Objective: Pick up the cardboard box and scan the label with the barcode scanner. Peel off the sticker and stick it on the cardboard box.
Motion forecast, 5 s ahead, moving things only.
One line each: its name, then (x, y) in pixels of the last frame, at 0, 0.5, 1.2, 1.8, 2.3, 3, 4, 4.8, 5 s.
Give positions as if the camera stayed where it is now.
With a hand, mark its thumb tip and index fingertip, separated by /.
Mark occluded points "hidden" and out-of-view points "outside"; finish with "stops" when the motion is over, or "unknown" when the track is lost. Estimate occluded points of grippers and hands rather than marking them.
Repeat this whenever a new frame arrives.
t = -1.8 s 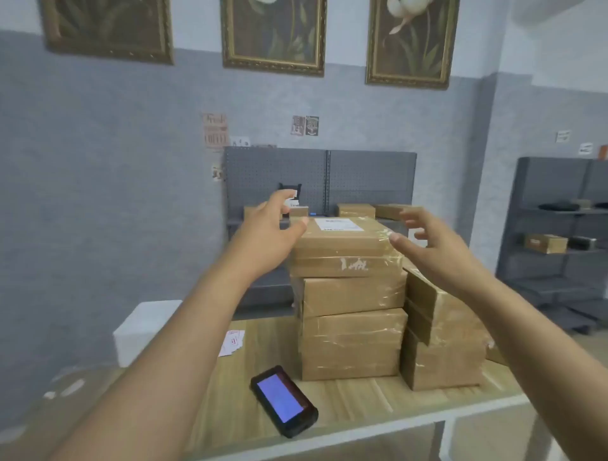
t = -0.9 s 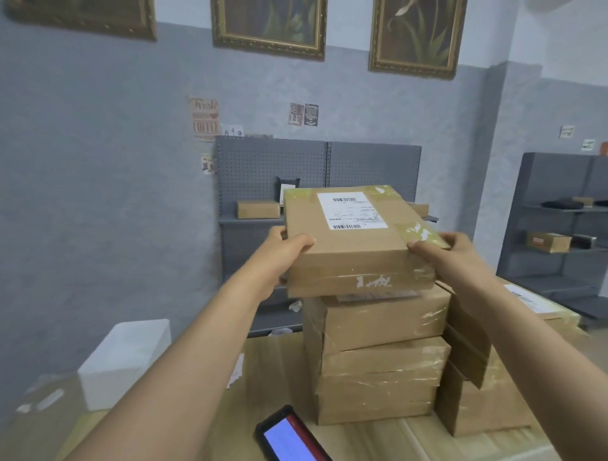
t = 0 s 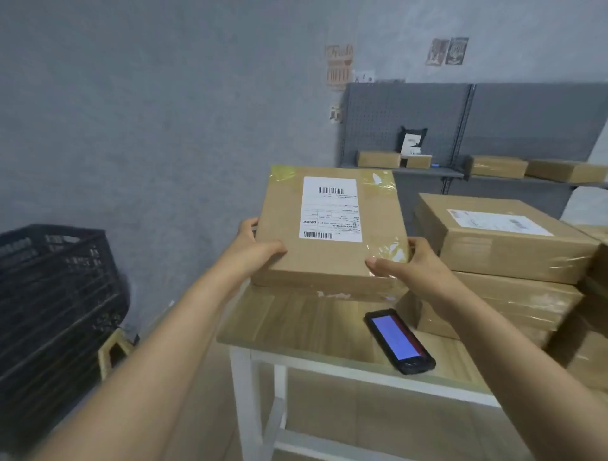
flat cardboard box with yellowish tape: (330, 228) (293, 313) (293, 318) (296, 316) (295, 318) (291, 317) (288, 312) (303, 267) (303, 267)
black handheld barcode scanner: (399, 340) (399, 340) (391, 334) (395, 332) (355, 307) (341, 306) (385, 344) (380, 326) (380, 326)
left hand: (283, 241)/(262, 217) (265, 320)/(242, 302) (263, 319)/(247, 292) (260, 320)/(244, 293) (260, 321)/(242, 294) (261, 322)/(243, 296) (262, 317)/(244, 295) (305, 249)/(307, 251) (309, 244)/(311, 248)
right hand: (367, 260)/(393, 242) (319, 339)/(339, 331) (387, 354)/(411, 342) (378, 339)/(408, 332) (331, 315)/(360, 305) (309, 303)/(346, 305) (364, 337)/(400, 337) (341, 270)/(341, 265) (329, 284)/(331, 267)

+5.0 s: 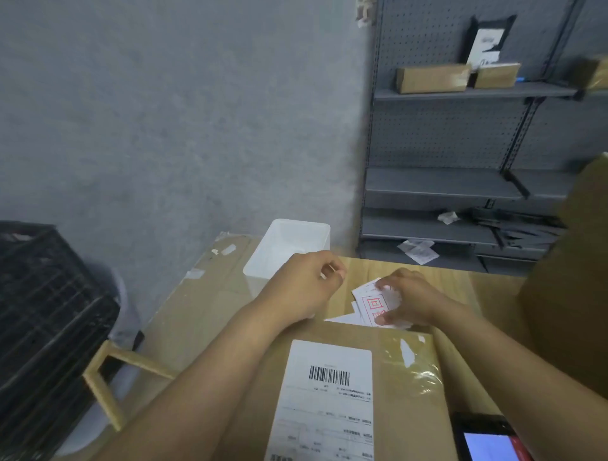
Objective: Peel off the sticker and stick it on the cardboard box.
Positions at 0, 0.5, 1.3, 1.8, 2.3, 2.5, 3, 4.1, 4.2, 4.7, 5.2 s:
white sticker with red characters: (377, 305) (392, 298) (408, 272) (384, 278) (420, 245) (462, 235) (403, 229) (393, 339) (393, 345) (390, 355) (385, 361)
strip of red-printed white stickers: hidden (398, 319) (370, 303) (352, 301) (371, 275) (372, 281) (342, 315) stops
left hand: (341, 270)/(345, 275) (353, 270)/(357, 273) (397, 282)/(397, 261) (391, 260)/(398, 253) (369, 261)/(377, 255) (358, 268)/(365, 264) (406, 203)/(409, 229) (370, 326)/(369, 292) (371, 330)/(370, 291) (366, 330)/(364, 294) (319, 326)/(327, 318)
right hand: (375, 320)/(377, 282) (395, 286)/(402, 280) (406, 240)/(406, 242) (394, 263)/(402, 253) (440, 236)/(440, 249) (486, 228)/(485, 235) (403, 246)/(402, 237) (420, 330)/(431, 349) (415, 336)/(430, 355) (407, 341)/(436, 336) (439, 372)/(448, 352)

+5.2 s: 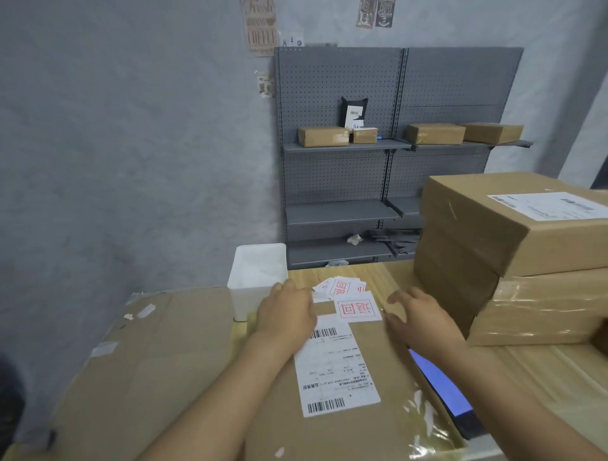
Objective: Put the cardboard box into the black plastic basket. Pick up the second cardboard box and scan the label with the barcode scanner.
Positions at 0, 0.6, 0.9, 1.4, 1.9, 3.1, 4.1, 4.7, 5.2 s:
flat cardboard box with yellowish tape: (342, 378) (341, 379) (326, 379) (124, 400) outside outside outside outside hidden
left hand: (307, 303)/(309, 299) (277, 361)/(258, 346) (261, 366)/(244, 367) outside outside outside outside outside (120, 379)/(156, 331)
right hand: (386, 309)/(388, 299) (372, 355)/(390, 343) (375, 356)/(395, 348) (156, 373)/(192, 350) outside outside outside outside (169, 452)/(209, 393)

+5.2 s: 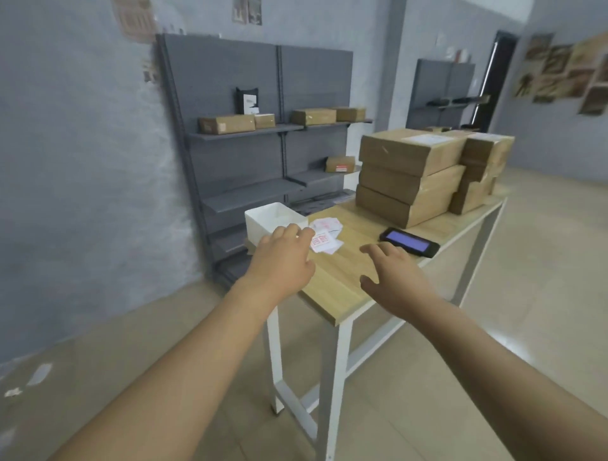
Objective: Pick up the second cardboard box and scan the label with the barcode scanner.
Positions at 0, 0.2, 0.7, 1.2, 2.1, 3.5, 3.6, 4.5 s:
plain cardboard box with shipping label: (410, 152) (410, 152) (410, 152) (411, 155) (378, 158) (344, 268) (344, 269) (359, 263)
black handheld barcode scanner: (409, 242) (409, 242) (409, 242) (409, 242) (409, 242) (410, 242) (407, 243) (407, 219)
left hand: (311, 255)/(311, 228) (343, 221)/(340, 201) (397, 164)/(393, 150) (414, 138)/(394, 143) (377, 143)/(359, 149) (335, 262)/(308, 269) (335, 264)/(307, 262) (390, 264)/(339, 256)
right hand: (359, 272)/(360, 243) (388, 237)/(389, 216) (434, 176)/(437, 160) (459, 140)/(461, 131) (421, 133)/(420, 137) (407, 239)/(407, 229) (409, 249)/(411, 235) (416, 232)/(395, 206)

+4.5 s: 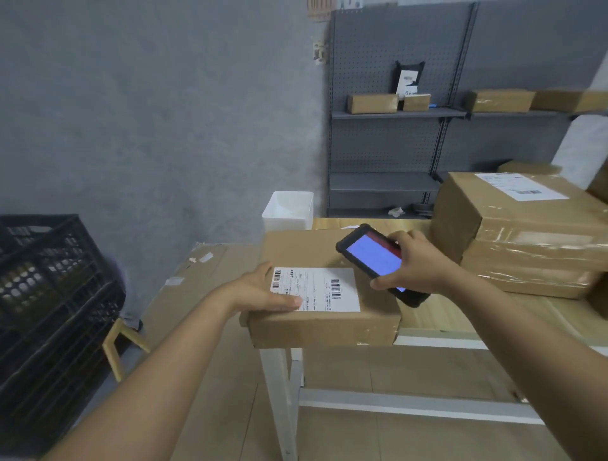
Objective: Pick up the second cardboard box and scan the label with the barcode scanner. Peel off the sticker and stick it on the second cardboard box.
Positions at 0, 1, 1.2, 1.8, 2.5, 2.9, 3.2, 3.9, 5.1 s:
plain cardboard box with shipping label: (321, 287) (316, 294) (317, 293) (315, 294) (314, 293) (316, 285) (318, 277) (333, 211) (333, 211)
black handheld barcode scanner: (380, 263) (428, 306) (427, 301) (421, 294) (444, 300) (423, 307) (421, 304) (410, 304) (410, 304)
white sticker with red characters: hidden hidden hidden hidden hidden hidden hidden (356, 234) (335, 202)
left hand: (300, 301)/(276, 264) (302, 310)/(281, 273) (302, 310)/(282, 274) (302, 311)/(280, 273) (302, 311)/(279, 271) (291, 286)/(272, 263) (286, 244)/(279, 237) (336, 202)/(341, 203) (335, 185)/(336, 190)
right hand: (370, 285)/(384, 241) (418, 346)/(419, 288) (417, 340)/(417, 284) (412, 333)/(413, 278) (417, 309)/(448, 303) (412, 309)/(428, 304) (391, 284)/(419, 277) (347, 239)/(358, 225) (337, 195)/(337, 186)

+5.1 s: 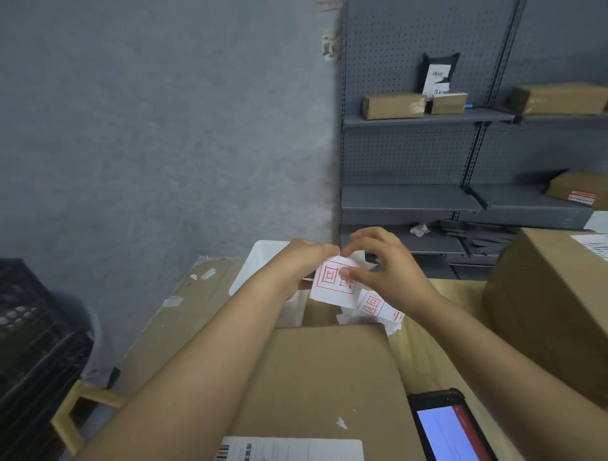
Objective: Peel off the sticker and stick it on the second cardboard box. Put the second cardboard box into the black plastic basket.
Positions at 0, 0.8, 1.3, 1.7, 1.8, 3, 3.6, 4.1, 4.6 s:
plain cardboard box with shipping label: (318, 399) (318, 399) (318, 399) (318, 399) (318, 399) (318, 399) (318, 399) outside outside
white sticker with red characters: (336, 280) (333, 256) (371, 270) (373, 288) (372, 302) (360, 338) (352, 345) (355, 350) (355, 350)
white sticker backing paper: hidden (317, 244) (298, 279) (278, 258) hidden hidden hidden hidden hidden
left hand: (337, 251)/(339, 259) (305, 240)/(309, 247) (294, 252)/(293, 256) (277, 252)/(275, 249) (313, 249)/(307, 259) (333, 318)/(341, 298) (325, 354)/(334, 333) (209, 406)/(191, 393) outside
right hand: (340, 272)/(340, 257) (348, 263)/(352, 264) (379, 253)/(385, 260) (378, 268)/(383, 273) (370, 279)/(374, 283) (376, 325)/(377, 306) (371, 358)/(371, 339) (387, 427)/(406, 418) outside/(247, 427)

